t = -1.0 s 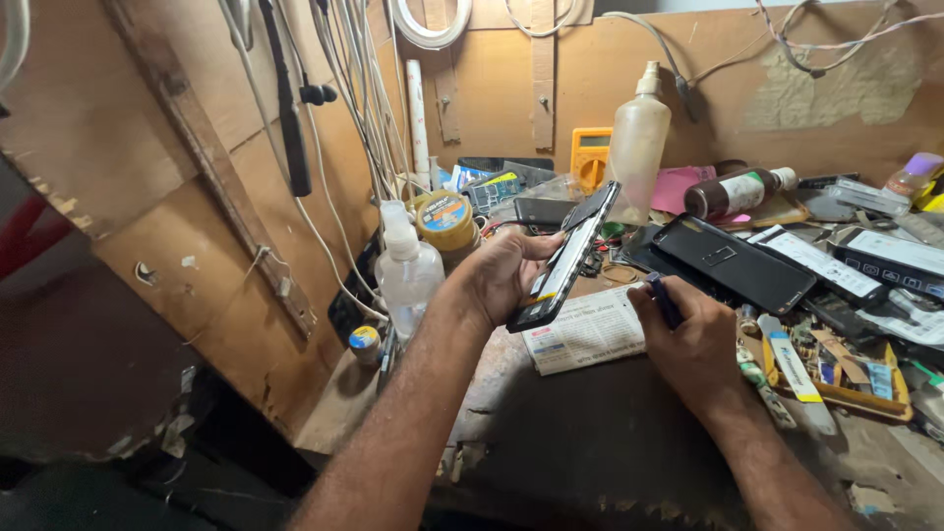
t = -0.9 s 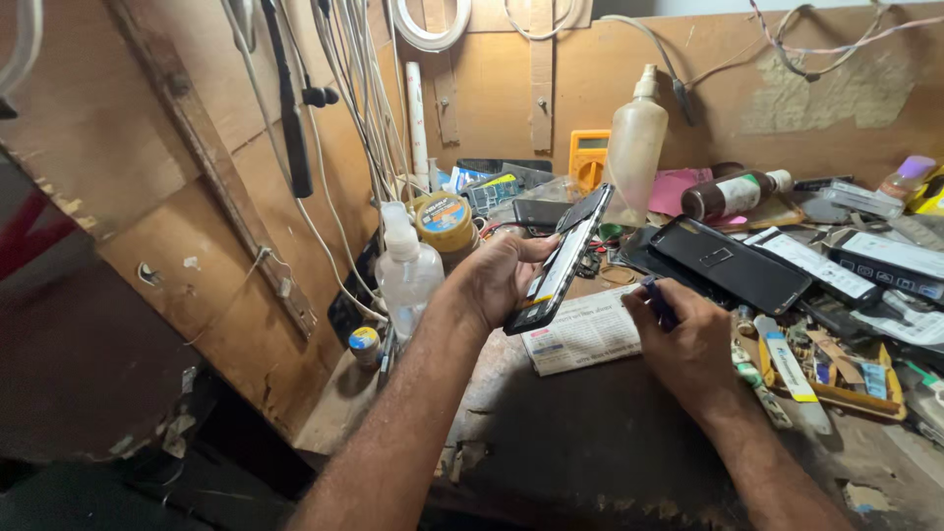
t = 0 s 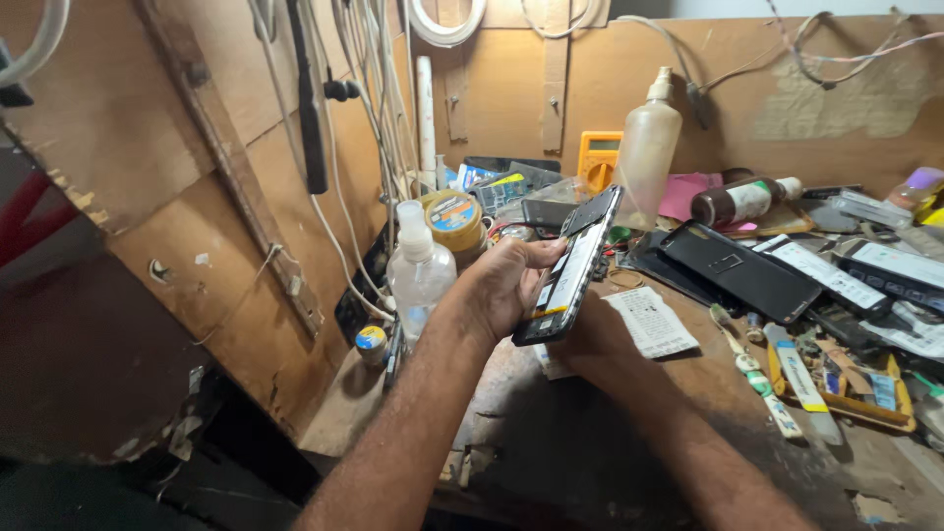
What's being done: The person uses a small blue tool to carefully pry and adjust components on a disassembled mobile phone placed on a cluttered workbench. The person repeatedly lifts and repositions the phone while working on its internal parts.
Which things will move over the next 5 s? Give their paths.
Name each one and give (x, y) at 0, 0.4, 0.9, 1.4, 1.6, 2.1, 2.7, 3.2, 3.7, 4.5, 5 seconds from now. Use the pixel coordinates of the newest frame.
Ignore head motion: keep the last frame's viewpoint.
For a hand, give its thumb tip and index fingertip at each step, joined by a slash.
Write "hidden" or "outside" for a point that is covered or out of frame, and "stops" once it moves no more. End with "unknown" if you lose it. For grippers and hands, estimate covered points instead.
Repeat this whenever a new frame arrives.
disassembled mobile phone: (569, 267) (574, 286) (562, 312) (580, 337) (577, 342) (586, 347) (585, 350) (584, 355) (590, 352) stops
small blue screwdriver: (664, 293) (662, 289) (656, 283) (667, 284) (713, 279) (714, 263) (619, 257) (607, 264) (635, 253) (612, 258) (613, 259)
left hand: (563, 247)/(578, 240) (563, 261)/(570, 256) (561, 279)/(567, 286) (570, 307)/(573, 308) (571, 310)/(572, 312) (583, 322)/(583, 308) (586, 322)/(586, 310) stops
right hand: (544, 333)/(542, 299) (647, 296)/(661, 295) (628, 297)/(661, 288) (641, 303)/(681, 297) (679, 277)/(709, 290) (700, 255)/(702, 248) (612, 253)/(637, 215) (596, 265)/(619, 221) (626, 247)/(655, 206) (603, 256)/(628, 218) (604, 256)/(631, 216)

